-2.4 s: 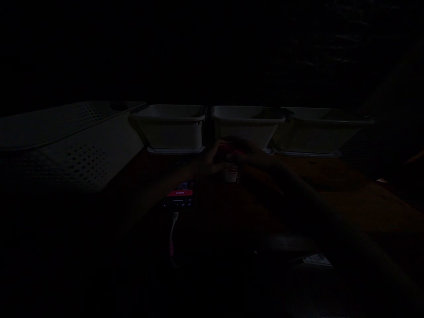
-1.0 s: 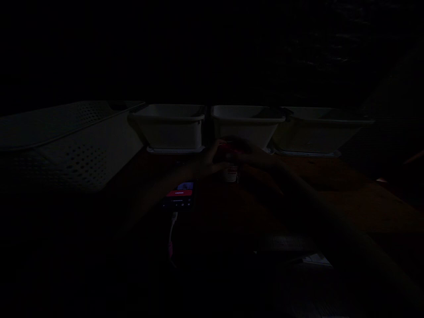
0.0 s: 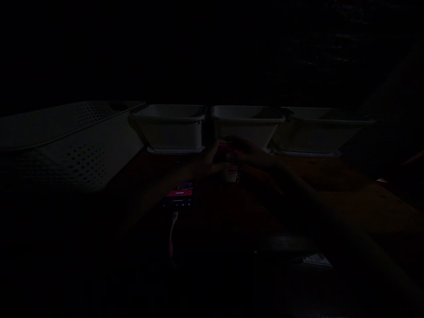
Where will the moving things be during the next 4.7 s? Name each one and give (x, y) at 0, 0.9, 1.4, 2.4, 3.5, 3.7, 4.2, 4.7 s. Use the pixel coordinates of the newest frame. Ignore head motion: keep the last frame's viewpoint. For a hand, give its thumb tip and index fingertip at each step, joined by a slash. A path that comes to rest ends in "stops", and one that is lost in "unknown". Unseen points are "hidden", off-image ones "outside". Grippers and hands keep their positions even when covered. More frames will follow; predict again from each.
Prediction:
small red jar with white label: (230, 165) (230, 165) (227, 161) (229, 159) (230, 149) (228, 152) (229, 156) (229, 158)
left hand: (232, 165)/(231, 147) (233, 165)/(230, 147) (233, 160)/(225, 146) (233, 156)/(225, 144) (227, 149)/(225, 136) (228, 155)/(227, 141) (227, 157)/(228, 143) (227, 160)/(228, 144)
right hand: (225, 157)/(221, 142) (226, 157)/(222, 140) (229, 147)/(224, 141) (233, 137)/(225, 137) (230, 141)/(226, 138) (228, 149)/(223, 142) (232, 150)/(223, 143) (229, 153)/(222, 144)

